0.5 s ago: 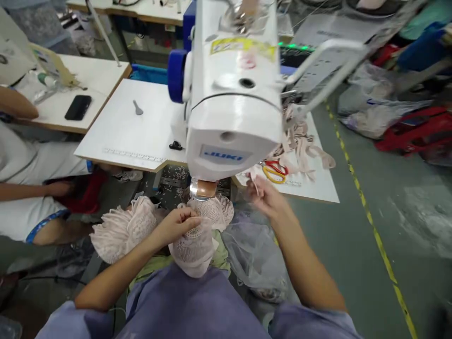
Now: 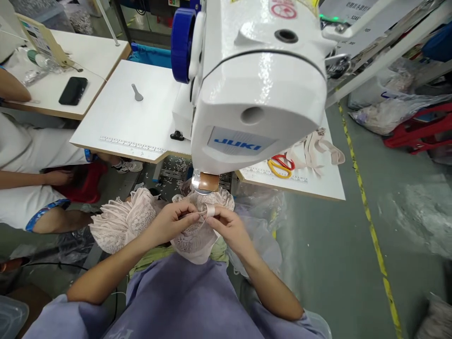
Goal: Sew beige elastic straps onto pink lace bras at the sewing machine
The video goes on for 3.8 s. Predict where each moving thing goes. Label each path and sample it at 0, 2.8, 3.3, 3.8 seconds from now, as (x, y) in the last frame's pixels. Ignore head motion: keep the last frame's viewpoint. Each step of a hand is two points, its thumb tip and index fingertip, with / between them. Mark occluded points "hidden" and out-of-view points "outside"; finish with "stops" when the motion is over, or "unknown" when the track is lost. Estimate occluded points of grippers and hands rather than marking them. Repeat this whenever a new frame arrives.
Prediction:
pink lace bra: (194, 239) (203, 214) stops
left hand: (199, 215)/(195, 222) (204, 184)/(211, 185) (204, 183)/(211, 181) (199, 185)/(204, 182)

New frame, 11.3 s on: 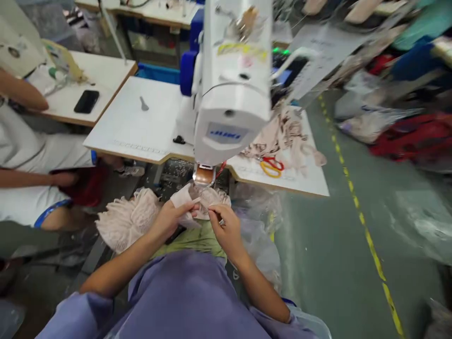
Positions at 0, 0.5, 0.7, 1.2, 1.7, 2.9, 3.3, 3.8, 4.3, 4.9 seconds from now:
pink lace bra: (194, 203) (187, 202) (188, 203) (191, 204) (192, 200) (196, 200) (198, 198) (179, 175) (183, 175) (185, 177)
beige elastic strap: hidden hidden hidden hidden hidden hidden (222, 192) (210, 174) hidden hidden
left hand: (195, 203)/(193, 203) (195, 208)/(195, 207) (195, 212)/(193, 213) (198, 210)/(195, 214) (195, 208)/(190, 212) (203, 204)/(199, 206) (174, 196)/(186, 186) (189, 201)/(199, 180) (192, 194)/(203, 179) (196, 196)/(204, 178)
right hand: (210, 213)/(205, 211) (198, 207)/(197, 208) (199, 213)/(198, 214) (200, 213)/(200, 214) (209, 212)/(213, 211) (204, 207)/(202, 209) (211, 195)/(208, 195) (213, 174)/(219, 174) (210, 177)/(206, 174) (216, 183)/(206, 179)

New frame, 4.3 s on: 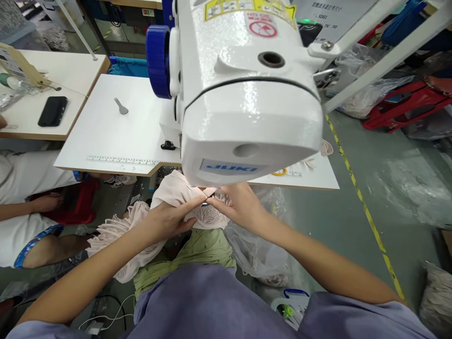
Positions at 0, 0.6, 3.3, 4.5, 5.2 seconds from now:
pink lace bra: (177, 196) (180, 198) (184, 198) (195, 222) (199, 218)
left hand: (191, 216)/(202, 197) (196, 220)/(203, 195) (204, 213)/(186, 184) (200, 230)/(197, 244) (200, 222)/(195, 233)
right hand: (210, 195)/(205, 191) (219, 201)/(206, 197) (222, 172)/(220, 164) (204, 227)/(198, 222) (202, 231)/(197, 231)

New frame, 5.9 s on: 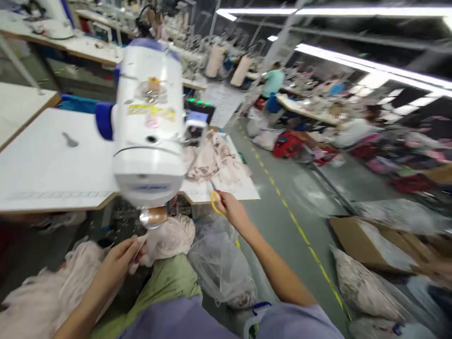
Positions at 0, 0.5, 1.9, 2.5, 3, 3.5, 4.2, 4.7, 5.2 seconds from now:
pink lace bra: (161, 243) (150, 250) (147, 247) (152, 245) (169, 248) (146, 243) (137, 229) (136, 229) (132, 230)
red and yellow scissors: (215, 198) (169, 267) (169, 266) (203, 196) (211, 186) stops
left hand: (147, 239)/(146, 251) (142, 245)/(143, 261) (140, 246)/(140, 260) (144, 242)/(145, 257) (153, 264)/(159, 246) (168, 283)/(161, 233) (158, 246)/(157, 218) (155, 244)/(153, 217) (152, 248)/(150, 217)
right hand: (218, 204)/(218, 197) (176, 273)/(174, 259) (169, 272)/(167, 258) (198, 213)/(201, 201) (182, 225)/(183, 232) (171, 217)/(170, 221) (168, 198)/(164, 200) unknown

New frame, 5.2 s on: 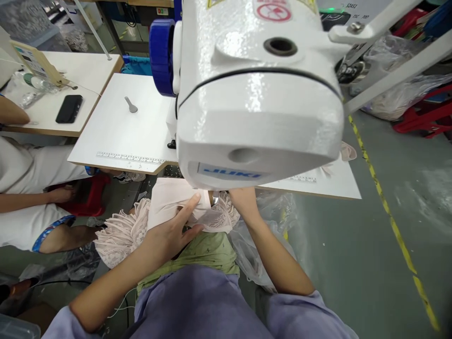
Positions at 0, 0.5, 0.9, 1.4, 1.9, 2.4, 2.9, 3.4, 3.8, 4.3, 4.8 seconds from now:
pink lace bra: (180, 204) (189, 208) (202, 209) (210, 214) (243, 260) (229, 274) (213, 267) (231, 262) (217, 219) (197, 217) (192, 226)
beige elastic strap: hidden hidden hidden hidden (229, 232) (228, 245) (208, 246) hidden hidden hidden hidden
pink lace bra: (138, 223) (138, 223) (138, 223) (138, 223) (138, 223) (138, 223) (138, 223) (138, 223) (138, 223) (138, 223) (122, 258)
left hand: (199, 227)/(198, 195) (203, 232)/(194, 195) (207, 233)/(202, 196) (206, 232)/(195, 196) (218, 281)/(222, 255) (219, 266)/(228, 250) (207, 260)/(207, 263) (189, 232)/(190, 219) (214, 235)/(218, 222) (190, 228)/(189, 223) (119, 271)/(118, 288)

